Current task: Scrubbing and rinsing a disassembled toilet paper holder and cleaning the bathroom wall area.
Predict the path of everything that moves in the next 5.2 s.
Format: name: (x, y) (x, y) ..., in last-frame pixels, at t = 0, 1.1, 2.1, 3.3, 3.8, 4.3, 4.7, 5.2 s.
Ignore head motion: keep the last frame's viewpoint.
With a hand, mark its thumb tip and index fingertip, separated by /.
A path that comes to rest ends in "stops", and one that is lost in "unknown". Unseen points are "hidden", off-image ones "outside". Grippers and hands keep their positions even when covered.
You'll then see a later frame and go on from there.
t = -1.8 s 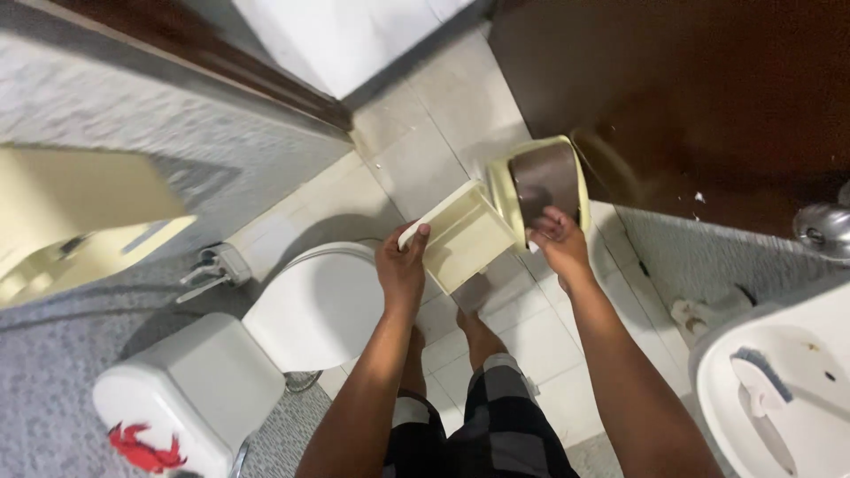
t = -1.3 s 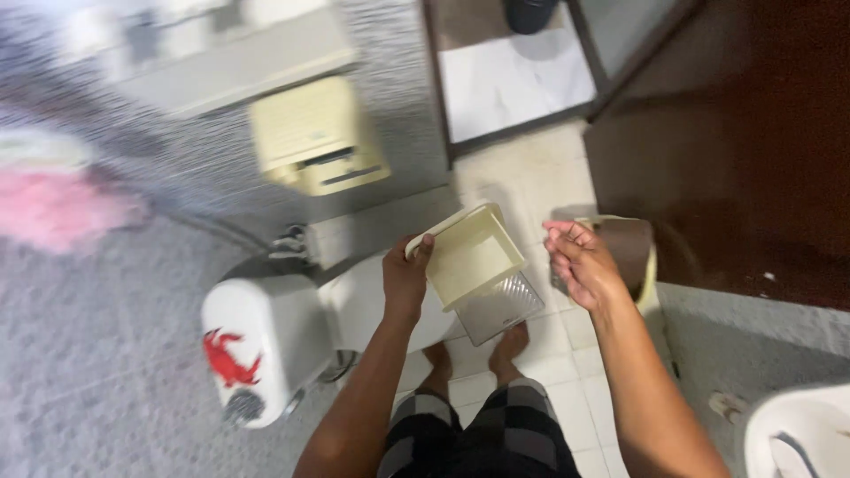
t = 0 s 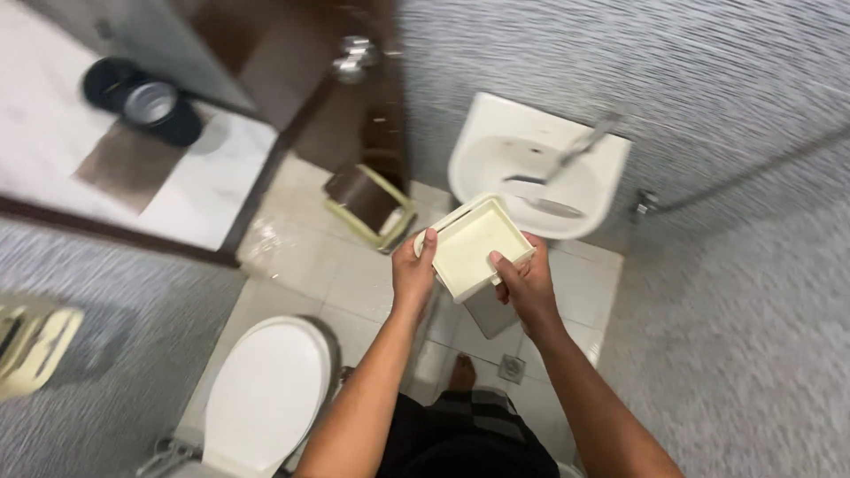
cream plastic tray with clear hinged cover: (474, 248) (483, 160) (509, 178) stops
cream toilet paper holder housing: (33, 345) (33, 345) (33, 345) outside outside (45, 331) (175, 274) (347, 225)
white scrub brush with blue-gray bristles: (534, 193) (540, 188) (398, 194) (23, 255) (27, 247) (77, 252) (218, 224) (424, 219)
black toilet roll rod: hidden hidden hidden hidden hidden (33, 347) (164, 287) (342, 244)
left hand: (431, 233)/(442, 234) (442, 159)/(457, 160) (309, 277)/(312, 274) outside outside (14, 393)/(2, 388) (125, 319)/(110, 312) (298, 257)/(276, 228)
right hand: (495, 255)/(513, 237) (559, 215)/(555, 194) (404, 226)/(409, 233) (11, 307)/(9, 295) (0, 308)/(3, 296) (70, 315)/(74, 302) (217, 255)/(231, 255) (397, 263)/(413, 261)

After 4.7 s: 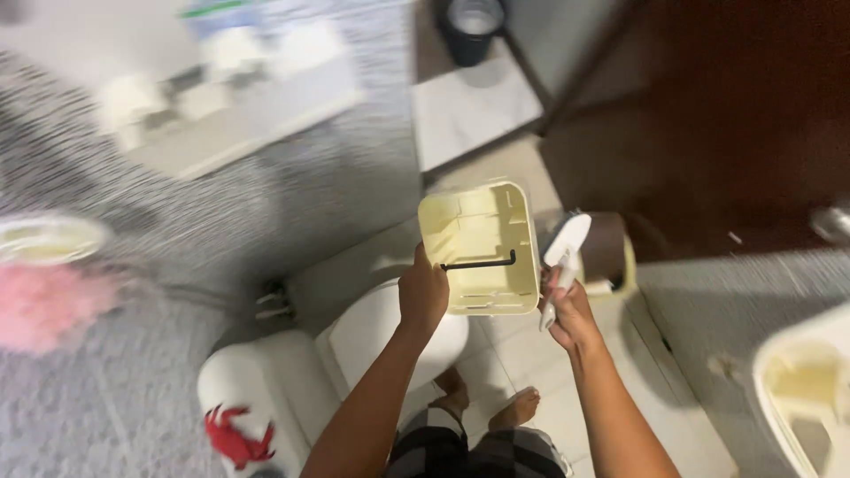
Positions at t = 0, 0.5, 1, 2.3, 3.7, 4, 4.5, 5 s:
cream toilet paper holder housing: (481, 248) (819, 444) outside outside outside outside outside outside
white scrub brush with blue-gray bristles: (566, 250) (777, 425) outside outside outside outside outside outside
black toilet roll rod: (479, 263) (692, 388) outside outside outside outside outside hidden
left hand: (437, 267)/(424, 246) (682, 394)/(697, 360) outside outside outside outside outside/(759, 468) (752, 473)/(755, 462)
right hand: (561, 289)/(554, 285) (712, 439)/(724, 447) outside outside outside outside outside outside

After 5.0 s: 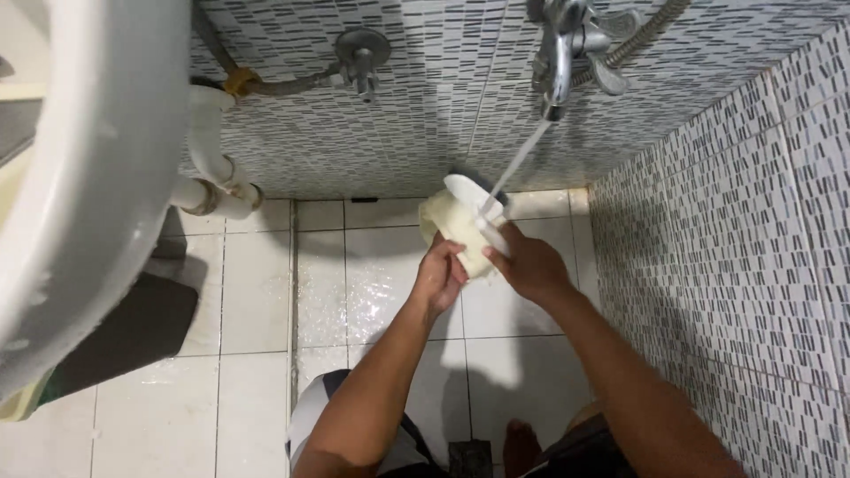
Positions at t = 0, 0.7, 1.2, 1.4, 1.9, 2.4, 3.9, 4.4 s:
cream toilet paper holder housing: (456, 230) (457, 229) (464, 217) (459, 215) (475, 225) (445, 239) (445, 226) (461, 231)
white scrub brush with blue-gray bristles: (475, 202) (500, 251) (469, 242) (510, 226) (455, 249) (482, 231) (496, 238) (451, 262)
left hand: (458, 246)/(458, 225) (443, 216)/(473, 212) (419, 207)/(465, 202) (420, 218)/(457, 201) (437, 230)/(461, 229) (416, 240)/(447, 229) (409, 232)/(429, 217) (420, 241)/(447, 241)
right hand: (486, 254)/(504, 229) (503, 261)/(507, 235) (471, 253)/(473, 216) (507, 246)/(510, 220) (487, 253)/(484, 226) (486, 249)/(487, 219) (485, 256)/(493, 224) (468, 276)/(474, 241)

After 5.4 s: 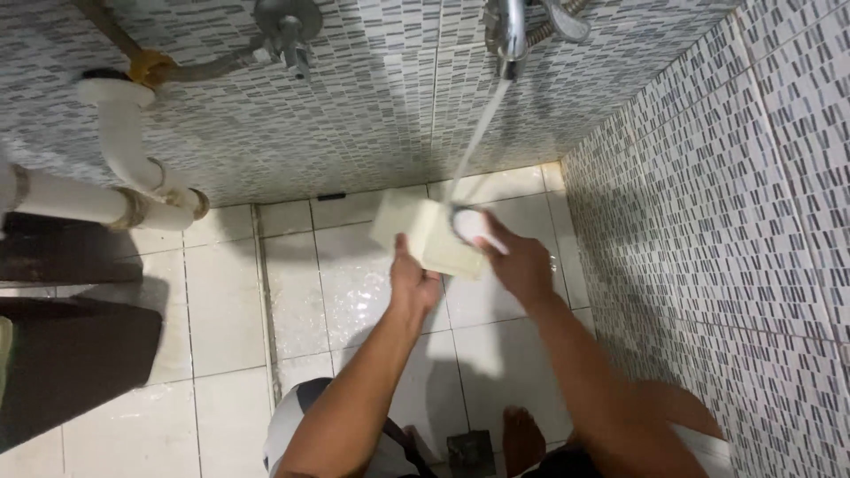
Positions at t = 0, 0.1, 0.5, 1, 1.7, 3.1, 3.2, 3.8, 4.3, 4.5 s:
cream toilet paper holder housing: (428, 232) (415, 227) (432, 208) (425, 217) (432, 223) (421, 215) (430, 212) (404, 224) (411, 218) (414, 219)
white scrub brush with blue-gray bristles: (471, 226) (483, 232) (466, 242) (434, 247) (422, 261) (515, 204) (502, 214) (467, 217) (434, 227) (488, 208)
left hand: (399, 237)/(421, 227) (390, 233)/(411, 224) (453, 255)/(445, 229) (436, 274)/(431, 256) (396, 239)/(419, 233) (372, 240)/(387, 234) (377, 239)/(390, 243) (432, 228)/(441, 224) (387, 227)/(401, 216) (377, 231)/(396, 216)
right hand: (472, 245)/(480, 213) (482, 245)/(491, 217) (470, 254)/(475, 217) (435, 269)/(429, 232) (438, 256)/(440, 216) (505, 215)/(526, 188) (499, 216)/(516, 195) (439, 245)/(457, 214) (443, 243)/(447, 213) (491, 217)/(497, 201)

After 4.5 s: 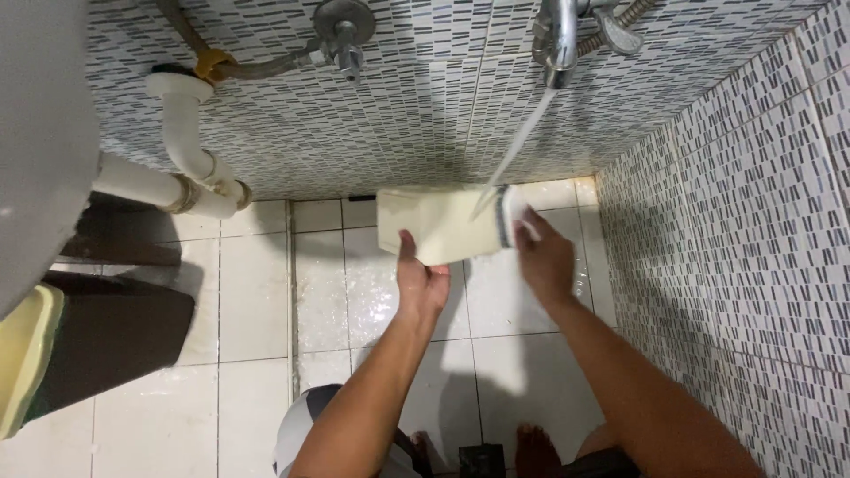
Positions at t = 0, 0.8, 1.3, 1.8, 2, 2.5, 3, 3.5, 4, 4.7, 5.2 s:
cream toilet paper holder housing: (438, 223) (436, 209) (410, 213) (452, 226) (462, 248) (458, 222) (449, 236) (462, 264) (472, 273) (471, 253) (443, 235)
white scrub brush with blue-gray bristles: (514, 216) (449, 247) (476, 229) (503, 213) (471, 228) (483, 266) (466, 241) (480, 217) (506, 215) (542, 204) (475, 200)
left hand: (402, 232)/(421, 218) (428, 222)/(441, 219) (431, 225)/(432, 227) (492, 262)/(479, 227) (498, 276)/(491, 225) (419, 218)/(429, 208) (387, 234)/(408, 234) (407, 232)/(416, 242) (471, 296)/(443, 276) (447, 275)/(440, 257) (463, 269)/(452, 246)
right hand: (516, 225)/(524, 210) (463, 271)/(463, 235) (483, 240)/(489, 219) (508, 230)/(518, 200) (483, 250)/(488, 212) (500, 281)/(491, 249) (479, 254)/(485, 224) (481, 232)/(486, 204) (513, 225)/(517, 205) (514, 210)/(504, 218) (485, 240)/(508, 188)

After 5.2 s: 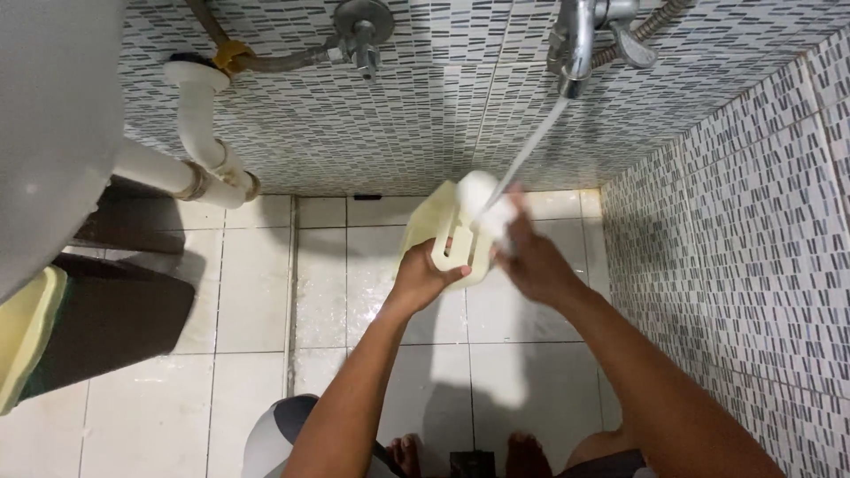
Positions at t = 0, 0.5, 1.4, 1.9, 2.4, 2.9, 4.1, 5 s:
cream toilet paper holder housing: (449, 236) (461, 255) (481, 225) (461, 293) (486, 233) (472, 230) (454, 232) (488, 247)
white scrub brush with blue-gray bristles: (483, 203) (475, 218) (548, 189) (456, 240) (466, 243) (522, 193) (499, 203) (554, 282)
left hand: (467, 271)/(457, 248) (479, 288)/(470, 266) (483, 300)/(487, 267) (452, 252)/(455, 244) (481, 281)/(469, 242) (478, 267)/(473, 230) (432, 240)/(416, 233) (446, 245)/(417, 232)
right hand: (490, 243)/(517, 194) (481, 240)/(486, 203) (517, 216)/(532, 183) (475, 284)/(471, 223) (474, 273)/(479, 228) (460, 278)/(464, 233) (486, 220)/(514, 192) (534, 241)/(538, 242)

